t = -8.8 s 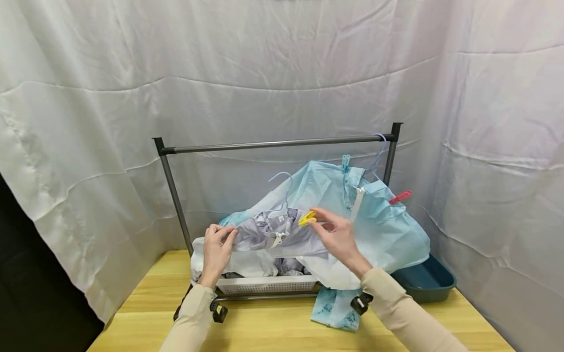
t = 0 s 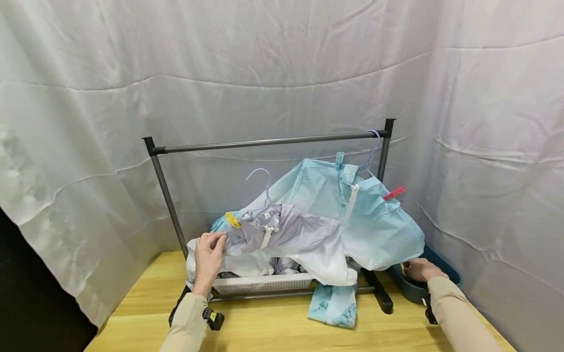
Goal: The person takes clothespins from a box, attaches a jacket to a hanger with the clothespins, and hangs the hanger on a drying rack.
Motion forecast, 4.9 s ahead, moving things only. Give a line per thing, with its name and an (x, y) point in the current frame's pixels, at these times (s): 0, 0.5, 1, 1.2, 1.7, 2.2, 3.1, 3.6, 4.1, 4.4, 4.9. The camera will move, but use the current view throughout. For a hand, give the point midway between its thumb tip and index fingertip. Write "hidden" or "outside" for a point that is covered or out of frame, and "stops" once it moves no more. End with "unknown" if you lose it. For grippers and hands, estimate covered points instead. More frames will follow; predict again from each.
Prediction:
yellow clothespin: (406, 265) hidden hidden hidden (424, 222) (407, 212) (343, 213) (318, 216) (305, 206) stops

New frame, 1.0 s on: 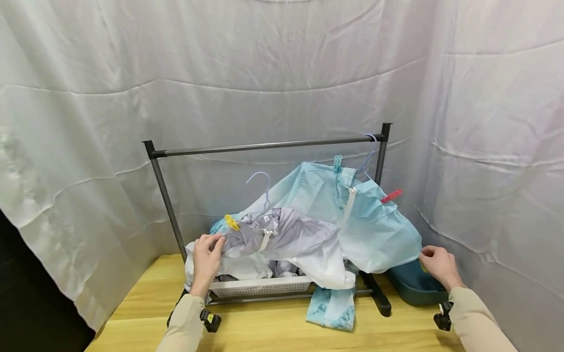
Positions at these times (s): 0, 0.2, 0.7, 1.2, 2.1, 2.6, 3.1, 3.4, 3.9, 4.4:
yellow clothespin: hidden hidden (420, 224) (403, 214) (340, 216) (316, 218) (303, 209) (299, 213) (301, 209) (301, 207)

